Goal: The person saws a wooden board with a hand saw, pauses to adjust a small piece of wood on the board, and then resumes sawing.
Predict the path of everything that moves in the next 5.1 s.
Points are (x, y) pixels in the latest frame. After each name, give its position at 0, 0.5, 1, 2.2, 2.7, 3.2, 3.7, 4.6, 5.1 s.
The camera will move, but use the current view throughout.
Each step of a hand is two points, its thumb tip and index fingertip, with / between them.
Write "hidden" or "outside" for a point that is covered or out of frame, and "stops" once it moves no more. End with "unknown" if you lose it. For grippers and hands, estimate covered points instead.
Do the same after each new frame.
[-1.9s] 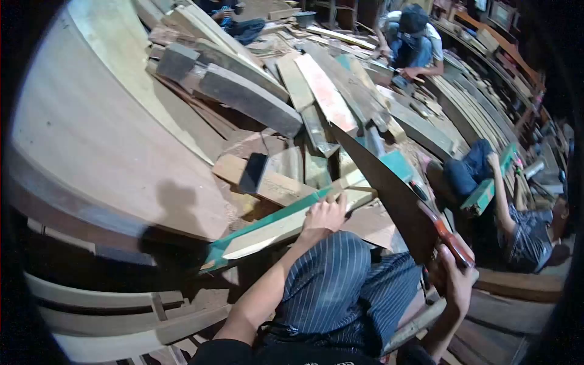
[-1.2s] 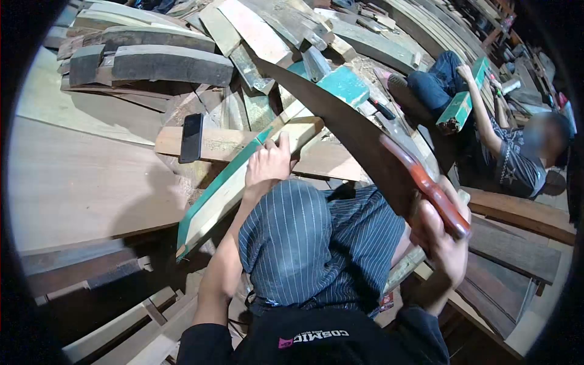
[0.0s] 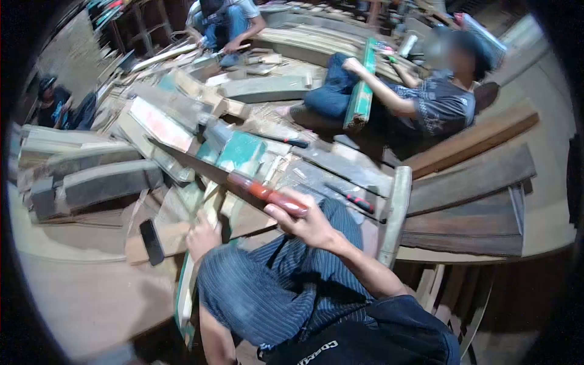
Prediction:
hand saw with red-brown handle: (233, 181) (229, 183) (242, 187) (324, 211) (228, 195) (218, 190) (296, 187) (313, 176) (223, 202)
left hand: (218, 224)/(198, 212) (215, 234)/(198, 220) (219, 234)/(199, 215) (224, 230)/(206, 212) (212, 229)/(202, 223) (215, 230)/(208, 225) (215, 233)/(206, 226) (214, 229)/(208, 227) (223, 234)/(210, 228)
right hand: (268, 211)/(270, 202) (262, 217)/(267, 208) (275, 215)/(277, 210) (429, 243)/(418, 220) (273, 203)/(280, 182) (254, 203)/(256, 187) (410, 208)/(410, 176) (447, 189)/(442, 152) (257, 206)/(258, 192)

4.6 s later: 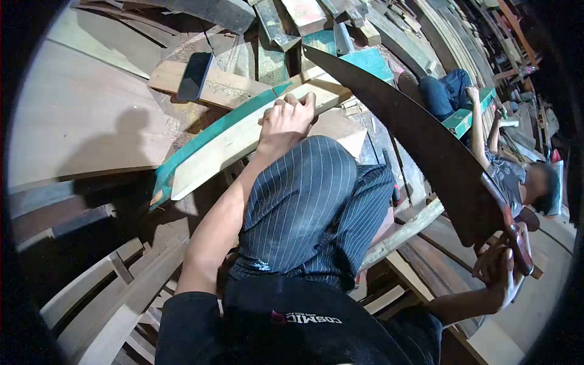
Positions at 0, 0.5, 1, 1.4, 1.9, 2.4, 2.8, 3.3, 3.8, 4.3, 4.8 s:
hand saw with red-brown handle: (433, 151) (387, 104) (427, 132) (428, 129) (370, 81) (445, 152) (380, 88) (424, 123) (433, 139) (361, 70) (437, 144)
left hand: (299, 109)/(296, 102) (304, 120)/(297, 105) (298, 110)/(296, 107) (305, 110)/(296, 105) (300, 108)/(296, 108) (301, 111)/(296, 106) (299, 107)/(296, 110) stops
right hand: (508, 252)/(516, 228) (430, 143)/(426, 129) (484, 183)/(485, 172) (501, 189)/(505, 171) (421, 109)/(414, 106) (522, 226)/(522, 205) (422, 114)/(413, 105) (503, 193)/(503, 181) (512, 206)/(511, 205) (417, 94)/(414, 87) (517, 214)/(519, 199)

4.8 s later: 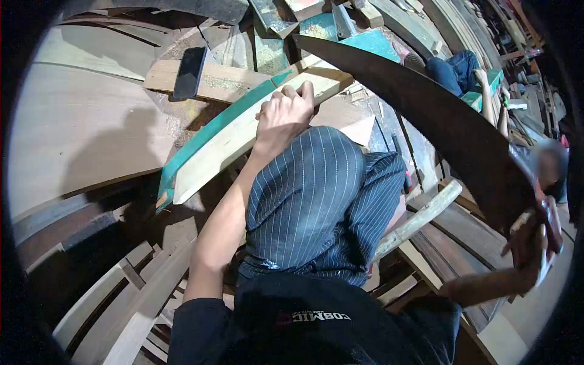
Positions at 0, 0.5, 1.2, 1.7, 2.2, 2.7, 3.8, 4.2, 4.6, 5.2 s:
hand saw with red-brown handle: (452, 132) (421, 102) (414, 91) (422, 107) (445, 142) (409, 92) (455, 154) (470, 155) (432, 149) (473, 187)
pale wooden board with green side: (245, 132) (240, 131) (220, 113) (230, 121) (225, 118) (223, 114) (237, 113) (254, 104) (243, 111) (246, 109)
left hand: (298, 99)/(293, 96) (303, 101)/(294, 94) (302, 77)/(279, 70) (303, 92)/(284, 81) (303, 83)/(282, 72) (299, 75)/(279, 62) (309, 77)/(276, 65) (299, 67)/(270, 49) (297, 94)/(288, 61) (295, 102)/(300, 67)
right hand: (533, 212)/(535, 194) (498, 163)/(499, 146) (452, 140)/(445, 117) (480, 157)/(470, 136) (510, 223)/(501, 202) (471, 152)/(456, 133) (484, 240)/(479, 218) (484, 271)/(481, 238) (453, 235)/(451, 226) (479, 277)/(476, 245)

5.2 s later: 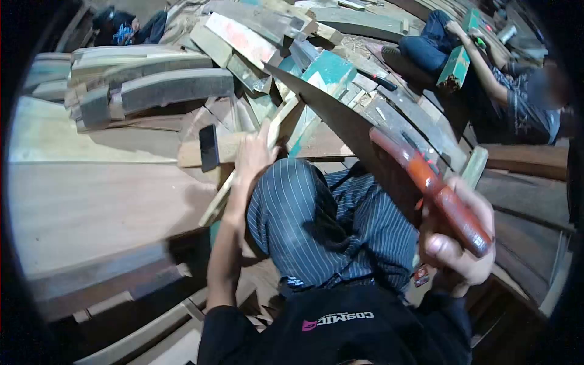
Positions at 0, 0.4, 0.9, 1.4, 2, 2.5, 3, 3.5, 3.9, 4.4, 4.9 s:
hand saw with red-brown handle: (374, 151) (412, 97) (279, 40) (346, 96) (363, 147) (364, 105) (353, 124) (345, 123) (357, 101) (340, 74) (347, 105)
pale wooden board with green side: (242, 164) (236, 163) (262, 136) (242, 185) (253, 181) (249, 176) (247, 174) (244, 165) (251, 184) stops
left hand: (276, 146)/(267, 119) (283, 135)/(265, 121) (284, 133)/(267, 122) (289, 147)/(277, 129) (287, 146)/(281, 139) (278, 147)/(271, 130) (287, 137)/(271, 128) (282, 135)/(264, 122) (285, 147)/(275, 131) (282, 142)/(278, 137) (277, 141)/(276, 121)
right hand: (428, 244)/(433, 208) (349, 50)/(327, 78) (229, 7)/(258, 14) (422, 103)/(385, 66) (427, 223)/(435, 223) (441, 126)/(440, 114) (414, 188)/(419, 184) (404, 186)/(408, 183) (413, 126)/(412, 122) (391, 41)/(390, 27) (422, 121)/(421, 123)

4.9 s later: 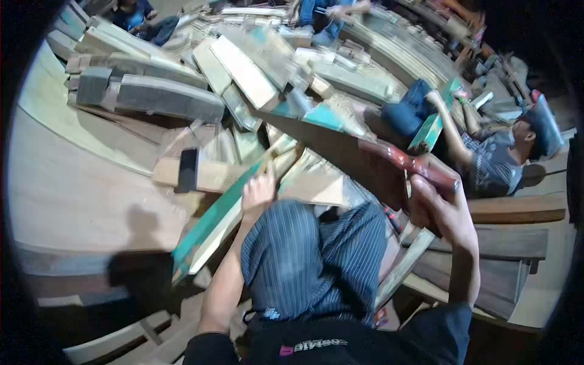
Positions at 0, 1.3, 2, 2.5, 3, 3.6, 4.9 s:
hand saw with red-brown handle: (360, 160) (310, 138) (312, 136) (373, 179) (311, 138) (310, 133) (308, 142)
left hand: (267, 179)/(270, 161) (266, 176)/(265, 172) (263, 176)/(264, 169) (266, 181)/(265, 171) (264, 183)/(260, 165) (266, 186)/(265, 164) (267, 181)/(268, 164)
right hand: (414, 178)/(410, 179) (344, 144)/(345, 146) (346, 144)/(348, 138) (466, 224)/(462, 211) (358, 162)/(356, 160) (350, 150)/(347, 147) (359, 152)/(356, 141)

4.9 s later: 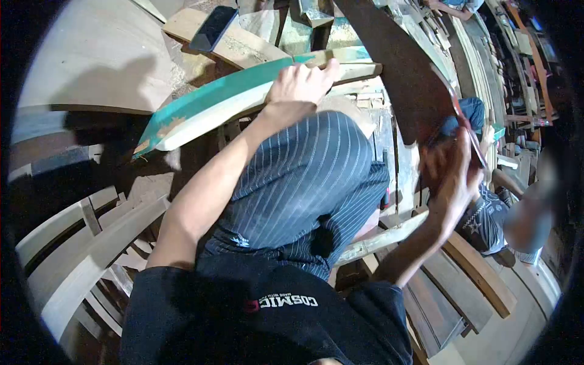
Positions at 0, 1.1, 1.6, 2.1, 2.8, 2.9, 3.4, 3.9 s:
hand saw with red-brown handle: (411, 78) (447, 160) (421, 86) (444, 148) (453, 171) (448, 145) (452, 169) (425, 80)
left hand: (317, 82)/(329, 65) (319, 86)/(326, 62) (316, 89)/(326, 57) (315, 86)/(320, 66) stops
right hand: (460, 135)/(458, 120) (496, 295)/(495, 272) (473, 131)/(467, 120) (505, 240)/(503, 227) (503, 286)/(502, 271) (511, 230)/(503, 220) (507, 278)/(508, 264) (450, 117)/(440, 109)

